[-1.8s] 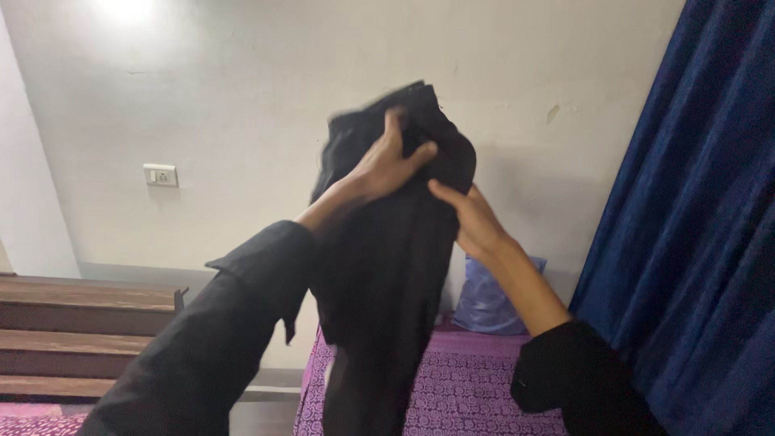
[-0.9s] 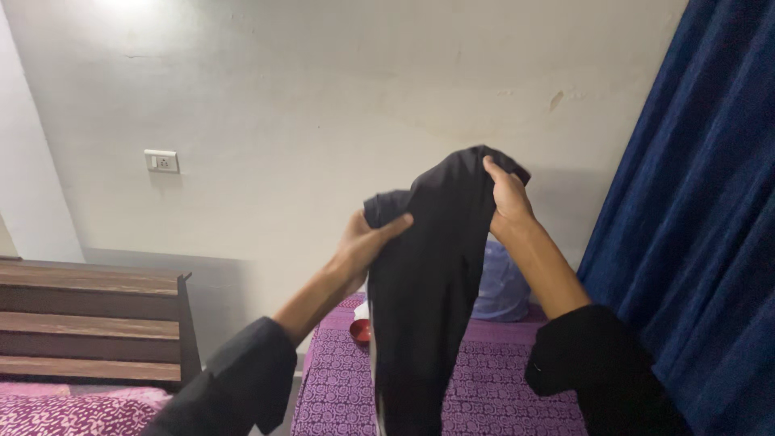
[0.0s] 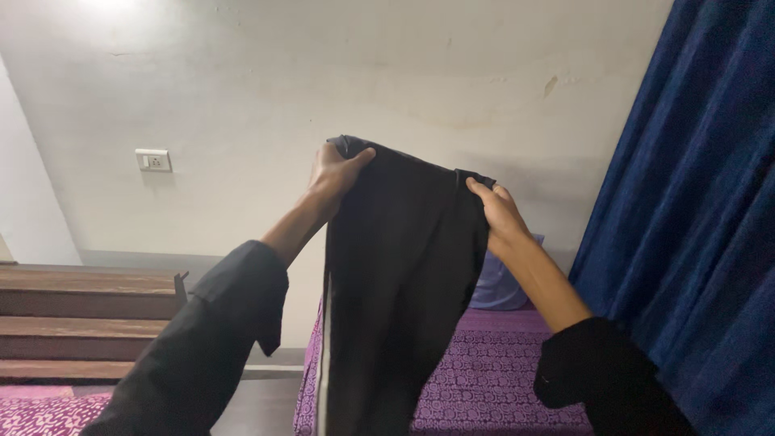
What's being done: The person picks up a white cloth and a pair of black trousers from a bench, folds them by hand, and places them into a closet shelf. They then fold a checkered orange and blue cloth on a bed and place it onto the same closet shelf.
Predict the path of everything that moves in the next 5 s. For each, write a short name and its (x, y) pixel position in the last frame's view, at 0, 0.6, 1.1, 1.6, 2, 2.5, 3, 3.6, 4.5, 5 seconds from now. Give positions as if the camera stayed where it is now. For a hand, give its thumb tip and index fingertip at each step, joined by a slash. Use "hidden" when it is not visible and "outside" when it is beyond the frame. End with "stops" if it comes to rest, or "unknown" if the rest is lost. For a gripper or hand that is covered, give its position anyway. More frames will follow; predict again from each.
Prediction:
black trousers with white side stripes: (394, 279) (416, 283) (426, 274) (451, 294) (416, 310) (428, 323) (428, 309) (411, 304) (442, 264) (463, 238)
left hand: (372, 152)/(365, 156) (387, 181)/(354, 136) (397, 170)/(381, 131) (447, 179)/(434, 145) (454, 195)/(450, 157) (524, 219)/(538, 190) (474, 241)/(462, 166) (461, 230)/(433, 195) (383, 179)/(370, 166) (463, 274)/(461, 262)
right hand: (469, 180)/(460, 183) (476, 189)/(491, 191) (504, 172)/(497, 170) (497, 189)/(513, 189) (453, 224)/(456, 214) (456, 234)/(452, 227) (477, 215)/(471, 210) (451, 251)/(455, 230) (508, 206)/(528, 193) (505, 176)/(525, 153)

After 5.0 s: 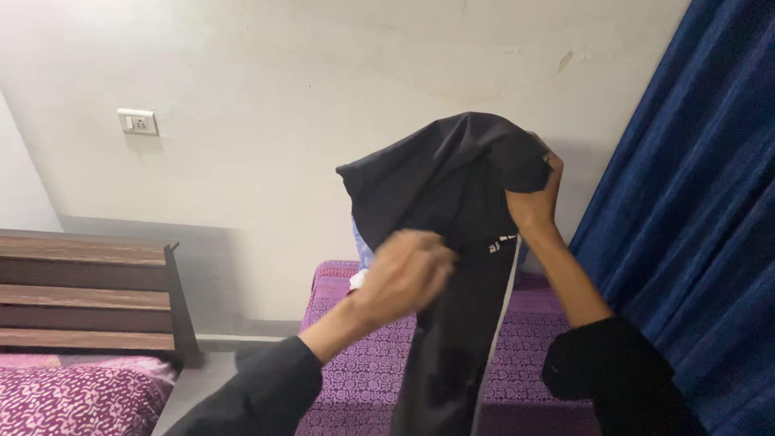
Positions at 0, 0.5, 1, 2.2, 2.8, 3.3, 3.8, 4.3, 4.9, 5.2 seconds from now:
black trousers with white side stripes: (454, 224) (428, 230) (406, 222) (418, 232) (430, 259) (415, 241) (420, 246) (446, 254) (431, 255) (435, 258)
left hand: (450, 264)/(448, 251) (425, 225)/(427, 211) (349, 223)/(343, 193) (366, 207)/(370, 196) (389, 221)/(387, 213) (388, 193)/(379, 180) (385, 183)/(373, 171) (419, 235)/(406, 214) (418, 253)/(425, 233) (383, 266)/(389, 250)
right hand: (500, 160)/(522, 136) (491, 188)/(490, 169) (501, 226)/(507, 195) (479, 202)/(476, 184) (468, 231)/(470, 206) (470, 229)/(471, 204) (467, 208)/(472, 193) (476, 201)/(483, 186) (483, 259)/(484, 241) (506, 282)/(520, 249)

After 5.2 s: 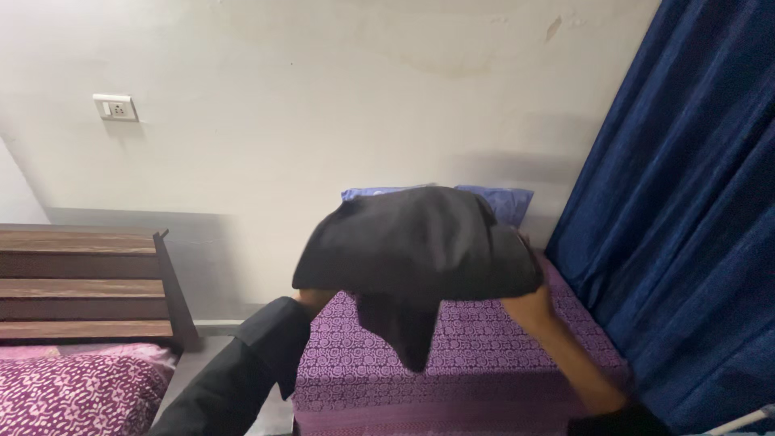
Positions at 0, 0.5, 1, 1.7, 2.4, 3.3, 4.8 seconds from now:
black trousers with white side stripes: (418, 252) (410, 259) (413, 283) (419, 309) (385, 325) (368, 332) (348, 351)
left hand: (365, 261)/(371, 243) (364, 264)/(373, 250) (356, 274)/(368, 265) (389, 292)/(384, 275) (356, 308)/(352, 301) (347, 316)/(344, 300) (323, 373)/(330, 368)
right hand: (490, 276)/(504, 243) (508, 261)/(494, 245) (495, 237)/(462, 245) (468, 287)/(471, 270) (421, 330)/(425, 312) (397, 330)/(401, 318) (384, 356)/(379, 340)

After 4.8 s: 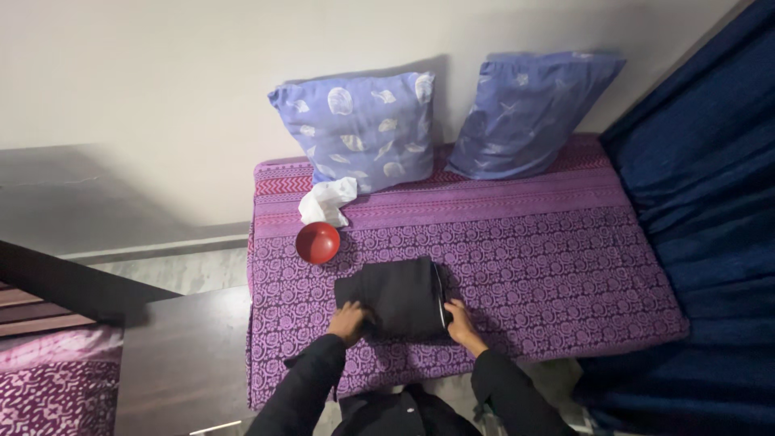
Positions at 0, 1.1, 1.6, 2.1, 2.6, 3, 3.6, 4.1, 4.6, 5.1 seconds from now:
black trousers with white side stripes: (394, 299) (385, 319) (392, 324) (389, 321) (390, 322) (389, 315) (393, 316) (395, 327) (388, 324) (382, 329)
left hand: (364, 325)/(372, 317) (376, 314)/(390, 290) (372, 314)/(387, 288) (367, 311)/(385, 285) (367, 315)/(384, 289) (368, 330)/(385, 289) (375, 316)/(349, 278) (379, 308)/(369, 289) (383, 338)/(387, 304) (365, 331)/(380, 300)
right hand: (446, 313)/(437, 288) (415, 338)/(414, 297) (411, 346)/(414, 308) (413, 335)/(417, 297) (411, 353)/(416, 313) (405, 352)/(407, 316) (423, 310)/(464, 287) (424, 324)/(433, 310) (414, 345)/(419, 303) (410, 348)/(412, 306)

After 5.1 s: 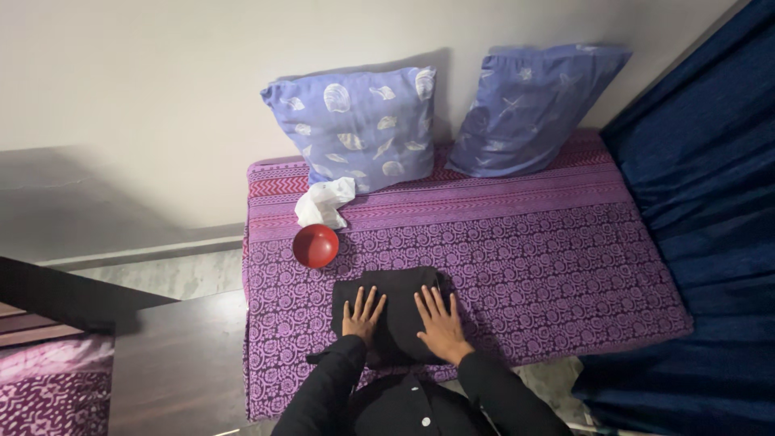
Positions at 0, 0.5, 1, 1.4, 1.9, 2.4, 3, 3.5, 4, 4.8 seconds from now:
left hand: (373, 322)/(386, 290) (384, 308)/(387, 282) (387, 338)/(389, 315) (401, 331)/(385, 301) (347, 288)/(361, 285) (373, 299)/(375, 309) (376, 308)/(379, 308) (386, 299)/(380, 288) (391, 290)/(375, 272) (383, 306)/(395, 279)
right hand: (419, 337)/(419, 294) (424, 332)/(422, 303) (428, 322)/(426, 317) (416, 325)/(419, 320) (452, 272)/(437, 272) (422, 304)/(418, 310) (431, 282)/(424, 284) (404, 295)/(399, 298) (406, 291)/(397, 291) (426, 335)/(424, 277)

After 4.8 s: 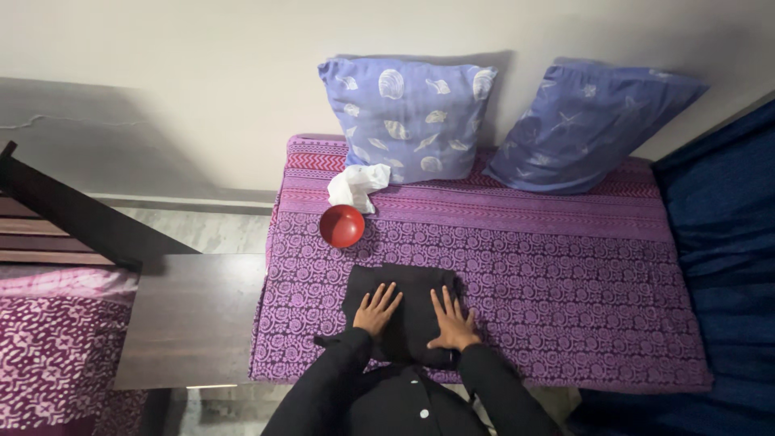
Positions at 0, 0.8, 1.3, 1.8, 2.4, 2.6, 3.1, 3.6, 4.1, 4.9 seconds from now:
left hand: (390, 310)/(405, 284) (388, 311)/(399, 287) (380, 333)/(392, 294) (379, 340)/(378, 306) (394, 332)/(387, 319) (390, 378)/(375, 363) outside outside outside outside
right hand: (430, 344)/(434, 286) (433, 347)/(438, 296) (437, 338)/(450, 302) (431, 323)/(431, 293) (407, 340)/(390, 332) (396, 374)/(376, 370) outside outside outside outside

